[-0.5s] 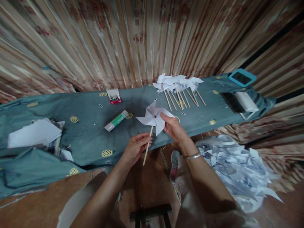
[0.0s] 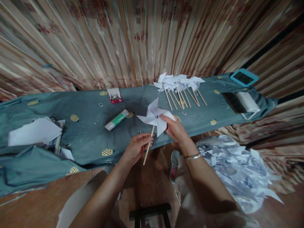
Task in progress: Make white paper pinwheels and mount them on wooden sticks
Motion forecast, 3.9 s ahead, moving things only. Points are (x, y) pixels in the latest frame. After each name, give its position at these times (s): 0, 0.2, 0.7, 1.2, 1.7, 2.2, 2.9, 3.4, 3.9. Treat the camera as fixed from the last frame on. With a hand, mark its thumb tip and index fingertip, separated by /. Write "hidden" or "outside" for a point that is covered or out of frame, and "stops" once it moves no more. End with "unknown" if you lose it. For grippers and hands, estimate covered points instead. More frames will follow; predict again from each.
white paper pinwheel on wooden stick: (156, 118) (156, 118) (150, 115) (146, 111) (151, 114) (151, 115) (141, 107) (143, 96) (158, 84)
left hand: (155, 138)/(153, 136) (155, 138)/(153, 135) (152, 134)/(149, 132) (150, 131)/(148, 128) (152, 133)/(149, 131) (152, 133)/(149, 131) (146, 126)/(143, 124) (142, 122)/(141, 119) (144, 126)/(142, 122)
right hand: (159, 115)/(157, 115) (158, 115)/(155, 115) (153, 119)/(152, 115) (149, 122)/(149, 118) (177, 104)/(162, 104) (180, 103)/(165, 106) (147, 131)/(148, 131) (146, 127)/(149, 131) (162, 103)/(164, 105)

